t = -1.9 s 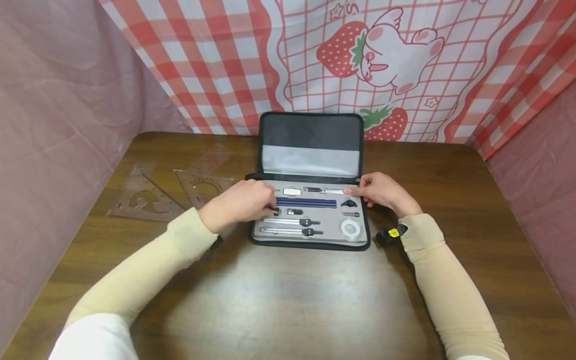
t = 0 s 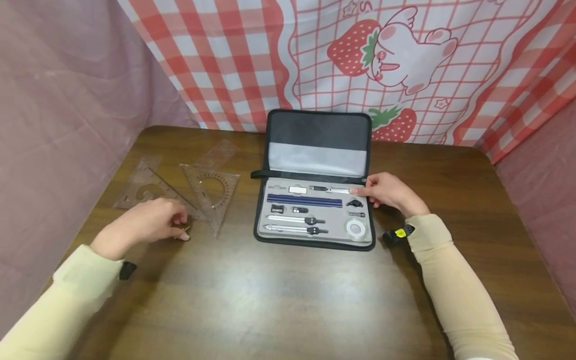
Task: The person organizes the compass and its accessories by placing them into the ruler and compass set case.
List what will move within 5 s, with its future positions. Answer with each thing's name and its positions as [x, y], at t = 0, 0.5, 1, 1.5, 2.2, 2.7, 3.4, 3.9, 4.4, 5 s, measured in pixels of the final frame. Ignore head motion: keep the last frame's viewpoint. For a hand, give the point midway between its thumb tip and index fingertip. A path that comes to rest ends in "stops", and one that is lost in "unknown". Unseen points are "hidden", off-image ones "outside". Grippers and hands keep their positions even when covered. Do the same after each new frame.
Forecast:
small silver compass attachment: [184, 231] [185, 232] [200, 220] [272, 186] [281, 187] stops
left hand: [193, 231] [191, 231] [206, 220] [273, 190] [288, 188] [286, 183] [283, 183] [281, 183] [274, 181] [226, 156]

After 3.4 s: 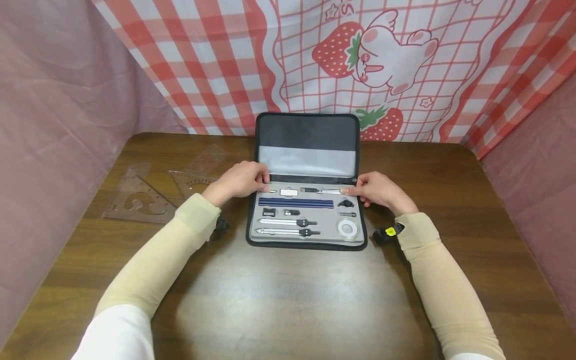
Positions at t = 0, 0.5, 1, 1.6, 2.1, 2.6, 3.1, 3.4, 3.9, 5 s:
larger clear rectangular stencil: [207, 161] [207, 161] [207, 161] [207, 161] [207, 158] [212, 151] [219, 139] [248, 137] [270, 122] [273, 130]
left hand: [273, 186] [272, 186] [265, 184] [215, 161] [217, 164] [218, 156] [222, 122] [249, 116] [269, 111] [277, 110]
right hand: [356, 193] [355, 193] [356, 195] [356, 194] [356, 194] [356, 195] [357, 194] [357, 194] [357, 194] [359, 140]

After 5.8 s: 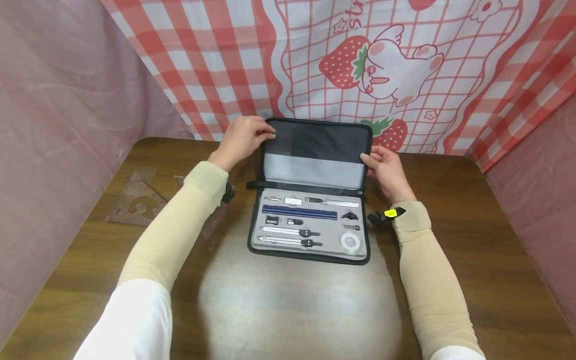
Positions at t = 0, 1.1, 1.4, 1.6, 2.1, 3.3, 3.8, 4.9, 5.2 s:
smaller clear rectangular stencil: hidden hidden hidden [144, 176] [145, 174] [177, 140] [277, 134] [354, 145] [356, 151]
left hand: [280, 136] [175, 155] [151, 169] [150, 174] [151, 173] [188, 142] [279, 139] [361, 140] [365, 149]

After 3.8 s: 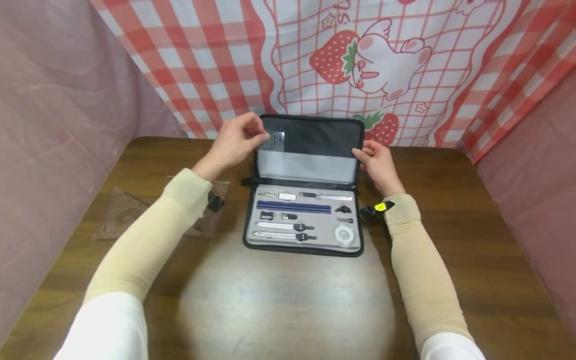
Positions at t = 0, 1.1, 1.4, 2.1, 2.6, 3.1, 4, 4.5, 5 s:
smaller clear rectangular stencil: [269, 130] [346, 140] [348, 146] [350, 152] [350, 152] [346, 155] stops
clear set square with protractor: [212, 212] [212, 212] [212, 212] [212, 212] [212, 212] [212, 212] [209, 197] [212, 194] [218, 167]
left hand: [271, 135] [353, 134] [357, 144] [356, 152] [357, 150] [297, 154] [214, 194] [212, 192] [213, 176]

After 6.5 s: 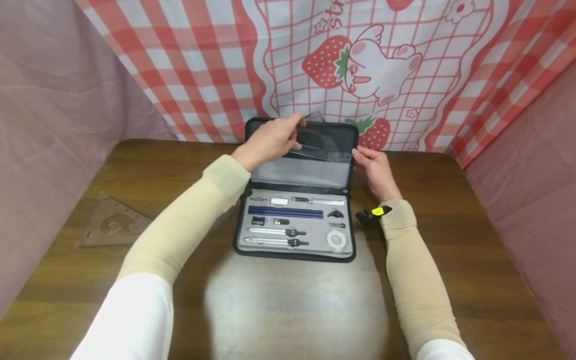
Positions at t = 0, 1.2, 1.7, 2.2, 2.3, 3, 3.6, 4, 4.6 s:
clear set square with protractor: [311, 139] [307, 142] [306, 146] [304, 149] [303, 149] [301, 157] stops
long clear set square with curved cutouts: [115, 224] [115, 224] [115, 224] [115, 224] [115, 224] [115, 224] [115, 224] [115, 224] [127, 224]
left hand: [309, 137] [302, 137] [299, 139] [292, 141] [291, 143] [289, 160] [261, 153] [170, 180] [139, 219]

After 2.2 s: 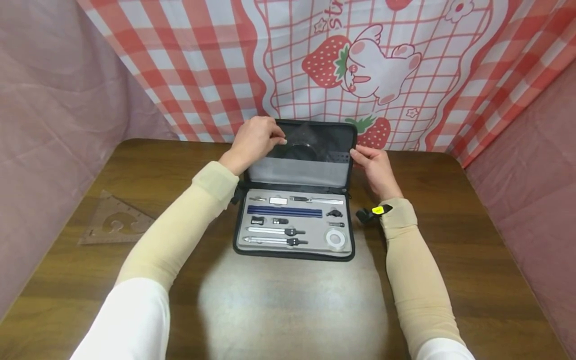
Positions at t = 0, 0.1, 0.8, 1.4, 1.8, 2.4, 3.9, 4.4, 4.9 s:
long clear set square with curved cutouts: [117, 223] [117, 223] [117, 223] [117, 223] [117, 223] [127, 220] [200, 162] [268, 134] [286, 136]
left hand: [292, 141] [291, 143] [289, 159] [261, 152] [172, 179] [140, 218] [209, 169] [272, 136] [290, 134]

